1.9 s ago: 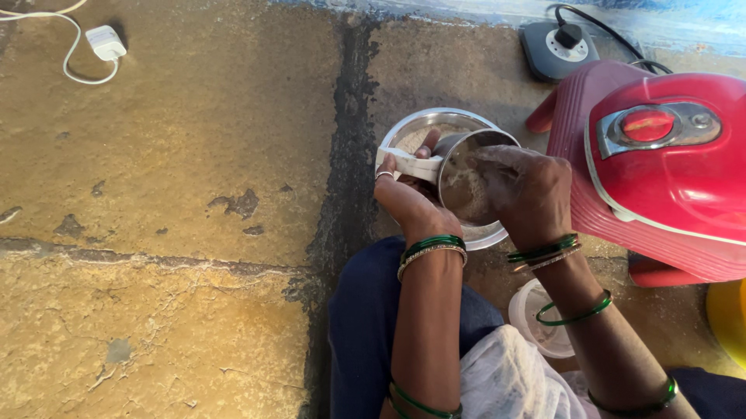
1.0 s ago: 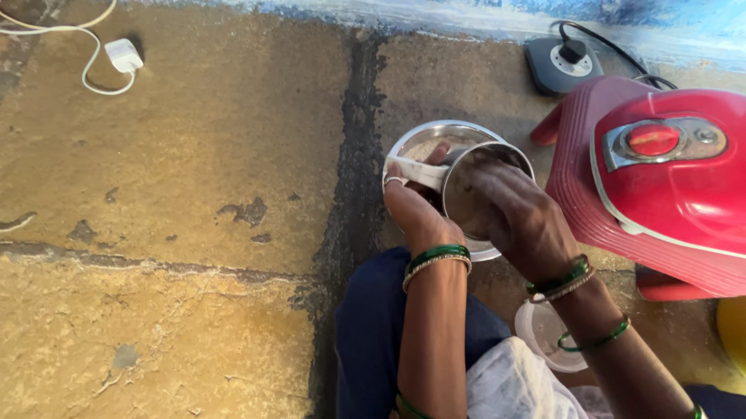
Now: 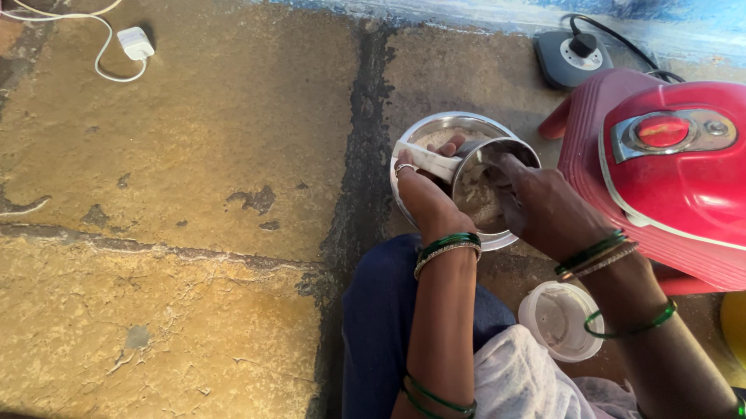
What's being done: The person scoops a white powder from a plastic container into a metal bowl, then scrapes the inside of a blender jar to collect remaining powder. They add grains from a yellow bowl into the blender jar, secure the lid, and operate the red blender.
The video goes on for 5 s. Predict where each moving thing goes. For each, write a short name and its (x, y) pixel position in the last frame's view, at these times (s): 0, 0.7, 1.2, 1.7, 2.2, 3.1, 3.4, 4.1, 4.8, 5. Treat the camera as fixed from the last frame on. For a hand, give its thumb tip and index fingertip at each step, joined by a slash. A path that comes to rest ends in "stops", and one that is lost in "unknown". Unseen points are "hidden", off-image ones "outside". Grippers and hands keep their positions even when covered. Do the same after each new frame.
steel blender jar with white handle: (490, 184) (488, 186) (486, 182) (491, 186) (494, 188) (509, 175) (506, 177) (532, 190) (550, 211) (548, 195)
left hand: (403, 160)/(427, 144) (395, 172)/(436, 147) (396, 173)/(435, 148) (400, 175)/(434, 155) (401, 174)/(433, 156) (481, 125)/(483, 168) (457, 123)/(474, 153) (455, 131)/(455, 174) (515, 144)/(468, 208) (488, 128)/(466, 195)
right hand: (499, 196)/(494, 164) (467, 214)/(484, 171) (482, 190)/(497, 166) (475, 197)/(469, 169) (473, 203)/(480, 173) (493, 197)/(497, 175) (509, 206)/(506, 203) (571, 189)/(566, 205) (635, 190)/(610, 203) (599, 196)/(589, 194)

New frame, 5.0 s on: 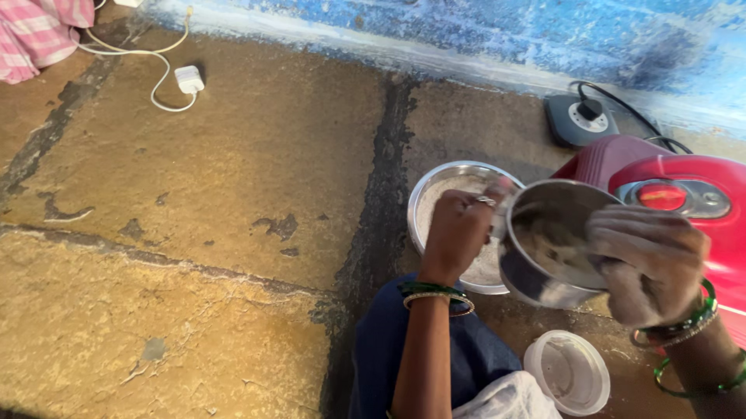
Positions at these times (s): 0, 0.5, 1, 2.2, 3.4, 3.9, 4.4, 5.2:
steel blender jar with white handle: (557, 242) (557, 211) (553, 213) (559, 214) (518, 204) (511, 216) (507, 220) (505, 216)
left hand: (504, 177)/(481, 235) (479, 191)/(472, 220) (467, 190)/(472, 217) (486, 193)/(481, 214) (456, 173)/(460, 205) (453, 183)/(458, 194) (450, 196)/(449, 206) (453, 194)/(450, 199)
right hand: (604, 247)/(596, 245) (572, 223)/(538, 179) (557, 257)/(504, 227) (572, 235)/(548, 195) (533, 219)/(526, 195) (499, 258)/(486, 246) (533, 237)/(504, 202) (511, 224)/(497, 194)

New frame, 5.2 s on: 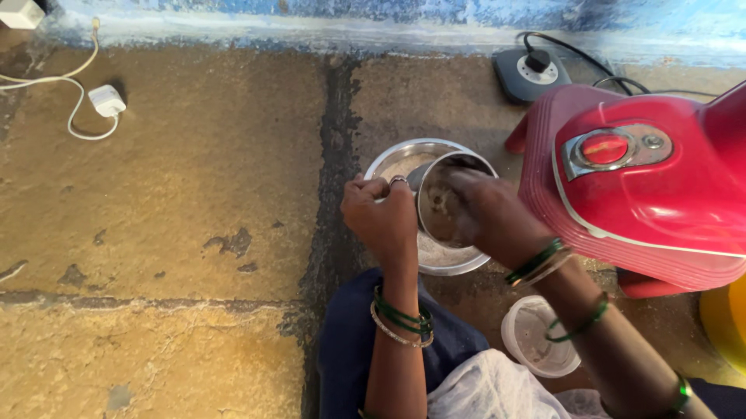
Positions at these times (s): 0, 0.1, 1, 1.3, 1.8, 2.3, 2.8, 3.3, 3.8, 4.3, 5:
right hand: (455, 207)/(437, 178) (446, 224)/(429, 205) (470, 215)/(458, 186) (430, 231)/(423, 215) (447, 219)/(458, 163) (460, 212)/(463, 162) (456, 216)/(455, 168) (472, 216)/(462, 173) (453, 221)/(452, 174) (466, 219)/(447, 191) (467, 226)/(452, 200)

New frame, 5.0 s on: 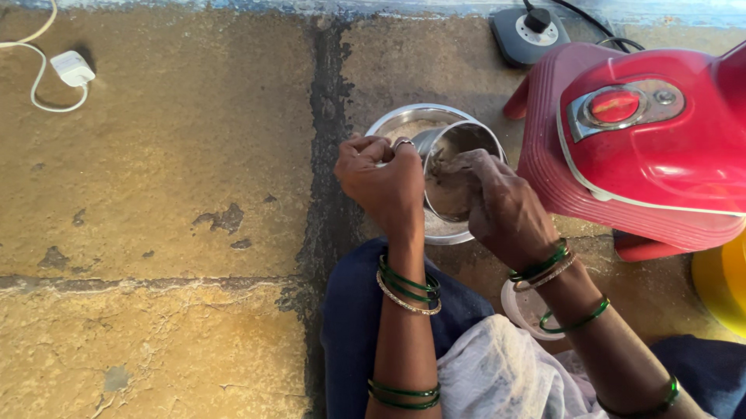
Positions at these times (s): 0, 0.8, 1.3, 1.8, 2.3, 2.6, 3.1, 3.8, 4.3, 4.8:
right hand: (476, 191)/(460, 163) (469, 186)/(458, 167) (444, 215)/(441, 188) (462, 175)/(461, 156) (440, 215)/(431, 200) (450, 214)/(436, 196) (437, 208)/(438, 193) (461, 174)/(456, 160) (441, 213)/(424, 184) (492, 208)/(457, 194)

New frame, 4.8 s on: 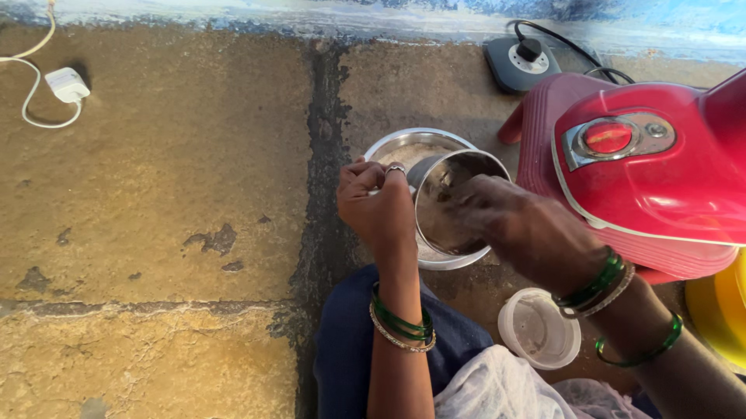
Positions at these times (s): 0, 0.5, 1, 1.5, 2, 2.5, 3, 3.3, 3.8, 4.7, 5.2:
right hand: (490, 233)/(454, 218) (447, 246)/(438, 227) (446, 211)/(440, 187) (464, 219)/(442, 187) (467, 217)/(464, 170) (451, 211)/(453, 180) (450, 217)/(452, 195) (449, 219)/(457, 194) (440, 216)/(450, 192) (477, 224)/(460, 204) (458, 205)/(449, 182)

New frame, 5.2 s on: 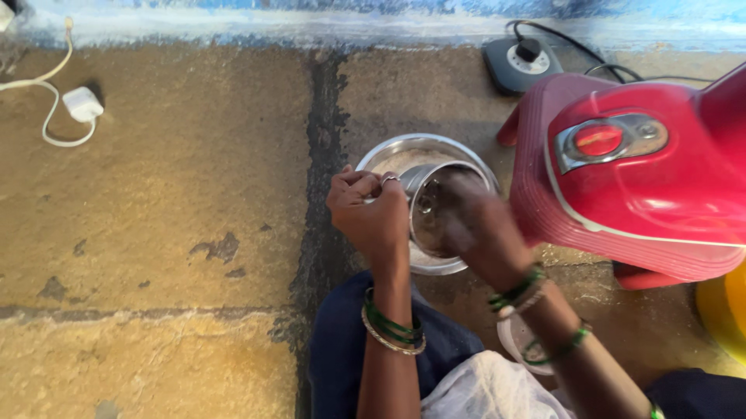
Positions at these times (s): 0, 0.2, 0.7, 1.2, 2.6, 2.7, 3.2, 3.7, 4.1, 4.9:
steel blender jar with white handle: (445, 208) (452, 186) (446, 172) (432, 162) (418, 141) (418, 142) (423, 141) (428, 133) (427, 135) (433, 140)
left hand: (384, 178)/(389, 189) (397, 153)/(391, 155) (402, 146)/(399, 159) (382, 149)/(371, 145) (371, 149)/(355, 136) (374, 158)/(355, 138) (376, 148)/(357, 132) (366, 137)/(357, 122) (368, 142)/(356, 123) (379, 148)/(368, 120)
right hand: (443, 215)/(434, 192) (422, 220)/(410, 205) (438, 191)/(435, 150) (432, 191)/(433, 161) (448, 185)/(429, 158) (460, 175)/(450, 142) (437, 178)/(425, 160) (448, 179)/(432, 156) (438, 177)/(423, 157) (441, 196)/(420, 164)

